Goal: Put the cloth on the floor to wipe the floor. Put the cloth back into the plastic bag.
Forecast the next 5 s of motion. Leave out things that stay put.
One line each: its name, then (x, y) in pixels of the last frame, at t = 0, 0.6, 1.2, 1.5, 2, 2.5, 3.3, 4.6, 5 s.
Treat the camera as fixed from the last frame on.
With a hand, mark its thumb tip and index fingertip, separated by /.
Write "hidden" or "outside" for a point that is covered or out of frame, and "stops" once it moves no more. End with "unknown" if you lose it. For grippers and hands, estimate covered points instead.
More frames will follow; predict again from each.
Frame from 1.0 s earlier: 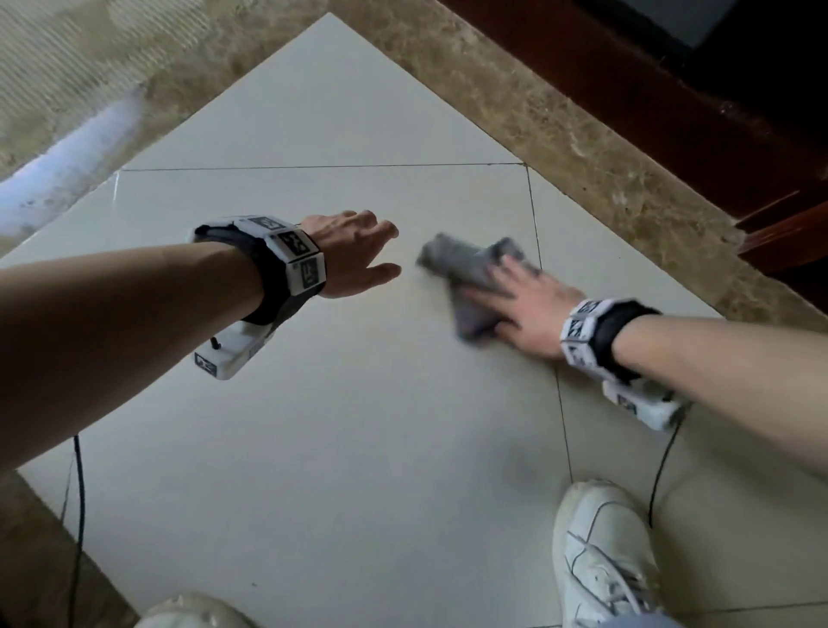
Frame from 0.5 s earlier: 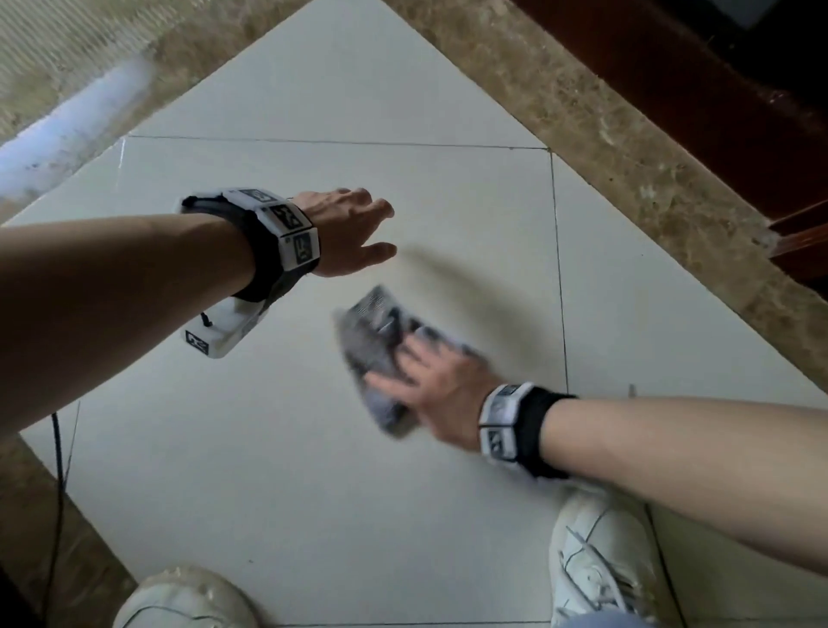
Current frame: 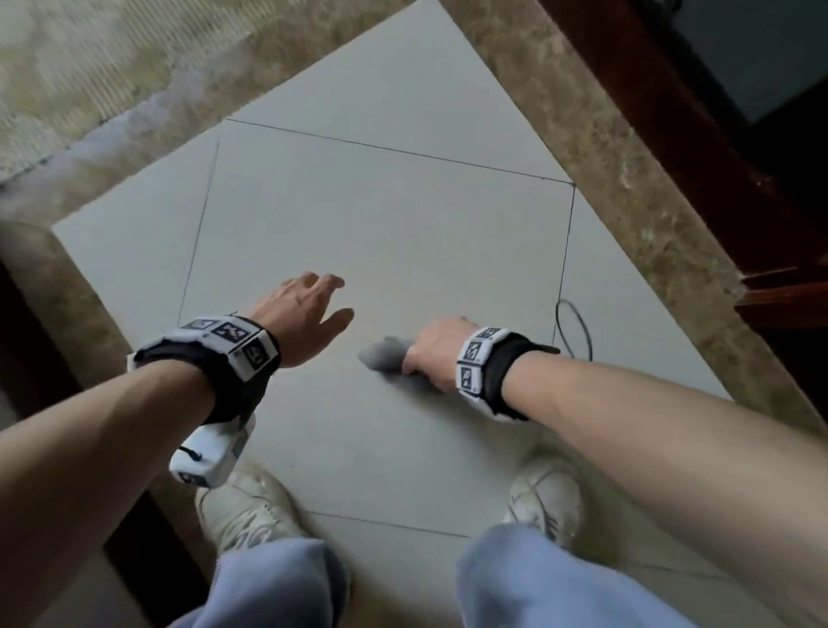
gray cloth: (395, 359) (790, 416) hidden hidden hidden hidden hidden hidden hidden
right hand: (418, 373)/(410, 373) outside/(787, 448) unknown

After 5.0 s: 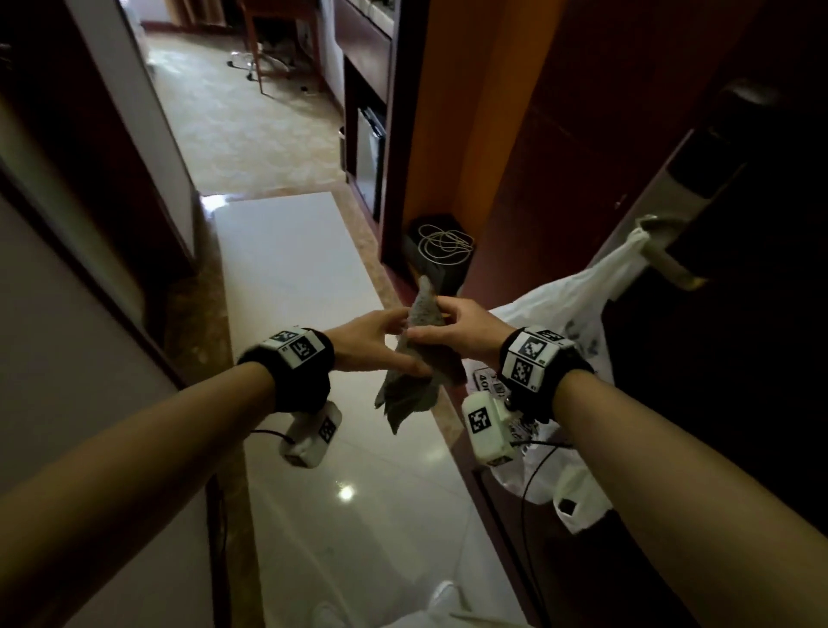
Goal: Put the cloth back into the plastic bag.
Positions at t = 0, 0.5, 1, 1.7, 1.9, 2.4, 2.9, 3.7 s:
gray cloth: (417, 363) (485, 378) (535, 388) (628, 403) (608, 398) (558, 382) (556, 398) hidden
white plastic bag: (559, 356) (559, 356) (559, 356) (559, 356) (565, 382) (558, 379) (575, 376) (576, 411)
left hand: (429, 367)/(432, 323) (493, 374)/(494, 360) (549, 389)/(560, 374) (617, 365)/(606, 371) (563, 370)/(571, 363) (526, 381)/(529, 379) (534, 374)/(528, 369) (341, 452)/(326, 425)
right hand: (403, 332)/(409, 313) (505, 348)/(499, 325) (570, 379)/(557, 349) (620, 395)/(618, 367) (604, 396)/(604, 369) (553, 365)/(563, 337) (548, 357)/(552, 371) (437, 439)/(447, 411)

